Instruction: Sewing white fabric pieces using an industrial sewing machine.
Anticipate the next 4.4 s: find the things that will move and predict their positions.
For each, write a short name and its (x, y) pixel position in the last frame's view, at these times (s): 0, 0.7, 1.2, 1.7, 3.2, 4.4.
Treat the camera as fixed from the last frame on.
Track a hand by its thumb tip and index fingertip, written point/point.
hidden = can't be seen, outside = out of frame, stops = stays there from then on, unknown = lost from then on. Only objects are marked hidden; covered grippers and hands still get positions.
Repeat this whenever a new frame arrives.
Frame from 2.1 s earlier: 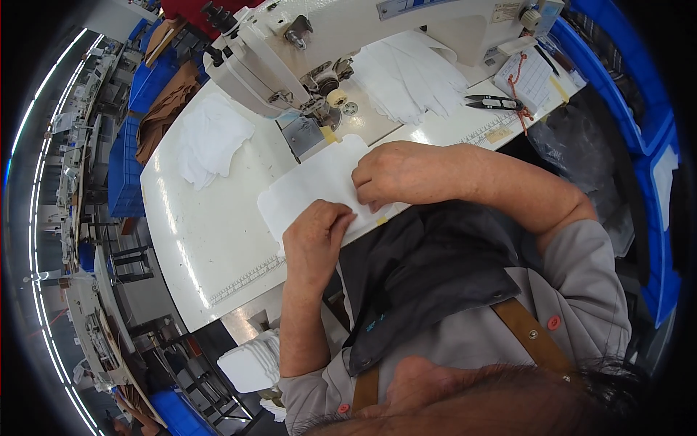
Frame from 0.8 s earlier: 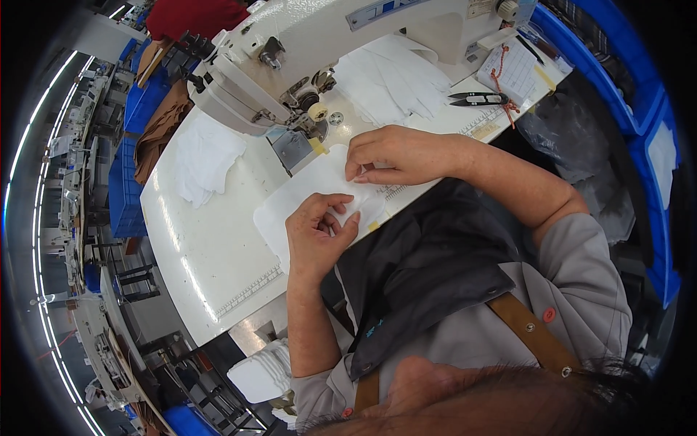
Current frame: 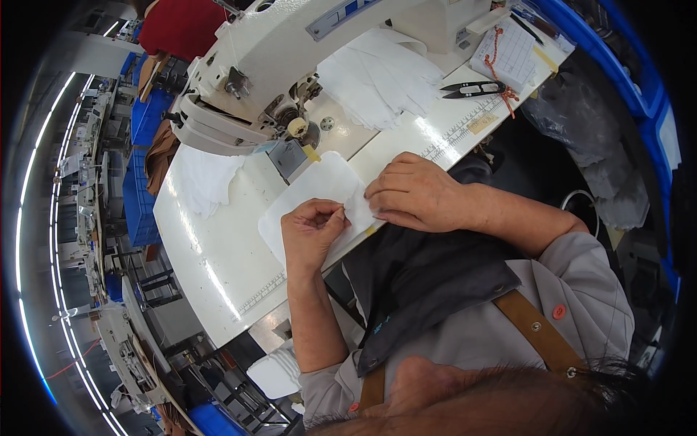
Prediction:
left hand: (344, 212)/(343, 208) (342, 208)/(337, 205) (314, 213)/(304, 185) (328, 216)/(336, 208) (335, 198)/(327, 202) (329, 203)/(327, 199)
right hand: (382, 218)/(380, 209) (360, 212)/(361, 206) (356, 209)/(355, 202) (370, 208)/(366, 197) (368, 200)/(362, 190) (360, 198)/(359, 195)

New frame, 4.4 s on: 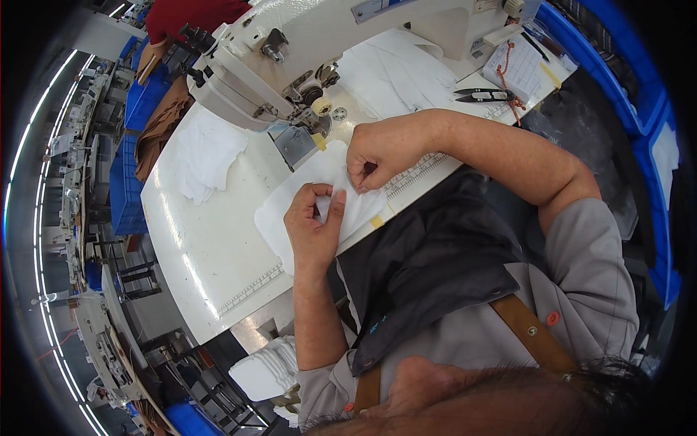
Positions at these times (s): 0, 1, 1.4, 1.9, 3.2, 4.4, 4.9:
left hand: (333, 195)/(330, 191) (355, 211)/(346, 201) (345, 204)/(339, 199) (348, 199)/(340, 195) (364, 214)/(352, 199) (339, 205)/(347, 196) (352, 207)/(343, 203)

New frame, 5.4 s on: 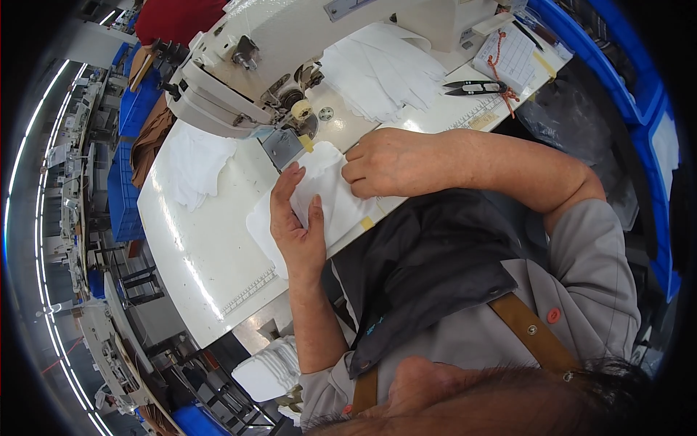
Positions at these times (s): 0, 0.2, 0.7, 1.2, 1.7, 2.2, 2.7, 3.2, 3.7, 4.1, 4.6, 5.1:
left hand: (319, 200)/(318, 187) (325, 208)/(331, 195) (348, 213)/(343, 204) (345, 211)/(341, 203) (343, 212)/(331, 205) (323, 210)/(332, 198) (347, 214)/(343, 202) (338, 212)/(332, 205) (327, 216)/(337, 200) (350, 221)/(345, 205) (342, 212)/(332, 207) (323, 204)/(321, 184)
right hand: (374, 197)/(365, 186) (372, 191)/(368, 184) (371, 194)/(368, 185) (369, 193)/(369, 185) (362, 190)/(361, 184) (376, 192)/(375, 183) (369, 192)/(368, 189) (357, 178)/(353, 176) (372, 197)/(368, 191) (365, 197)/(360, 193) (369, 187)/(366, 181) (374, 195)/(374, 187)

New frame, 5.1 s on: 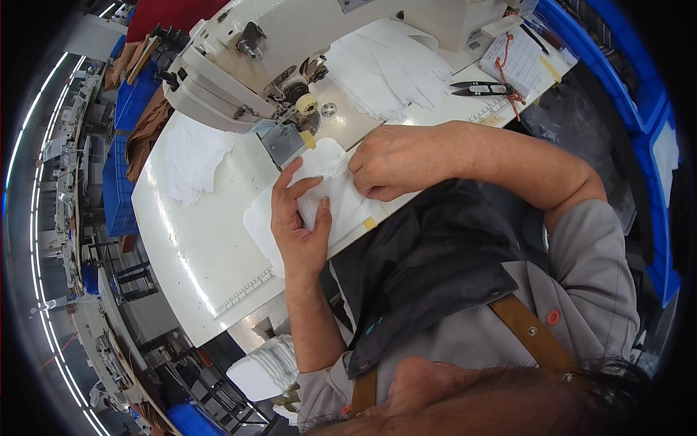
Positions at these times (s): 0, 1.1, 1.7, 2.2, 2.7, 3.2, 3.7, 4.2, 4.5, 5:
left hand: (324, 202)/(322, 181) (322, 206)/(321, 180) (354, 216)/(346, 202) (351, 217)/(347, 201) (346, 210)/(342, 203) (327, 204)/(323, 200) (319, 211)/(336, 194) (323, 212)/(338, 195) (353, 216)/(347, 200) (345, 216)/(341, 206)
right hand: (377, 194)/(377, 186) (374, 202)/(371, 194) (366, 194)/(363, 190) (364, 195)/(362, 191) (362, 194)/(362, 190) (375, 207)/(371, 196) (374, 203)/(374, 194) (373, 194)/(372, 189) (367, 195)/(366, 189) (384, 198)/(380, 186)

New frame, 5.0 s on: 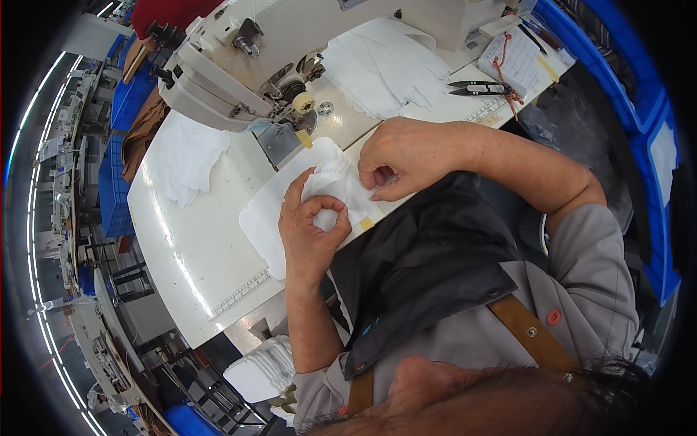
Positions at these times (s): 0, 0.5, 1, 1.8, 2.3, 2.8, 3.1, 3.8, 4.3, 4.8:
left hand: (341, 217)/(337, 207) (339, 215)/(334, 207) (340, 213)/(334, 206) (348, 212)/(336, 202) (342, 209)/(329, 204) (337, 209)/(328, 201) (328, 199)/(319, 192) (355, 221)/(340, 202) (328, 206)/(326, 205) (327, 205)/(325, 204)
right hand: (380, 198)/(376, 186) (373, 206)/(373, 191) (366, 203)/(364, 184) (367, 198)/(350, 190) (356, 197)/(357, 183) (349, 195)/(350, 180) (368, 199)/(366, 185) (367, 193)/(364, 190) (372, 195)/(366, 185) (371, 200)/(369, 189)

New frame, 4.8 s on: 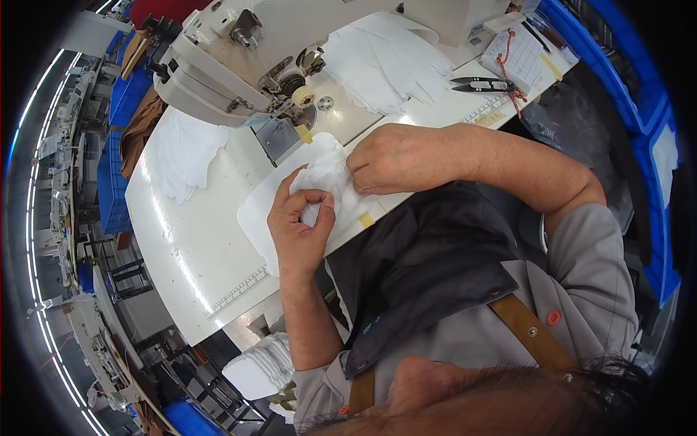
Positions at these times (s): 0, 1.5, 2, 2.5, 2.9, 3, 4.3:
left hand: (328, 201)/(325, 200) (333, 209)/(330, 202) (331, 207)/(344, 191) (352, 215)/(346, 197) (351, 212)/(344, 196) (352, 212)/(345, 195) (344, 208)/(334, 190)

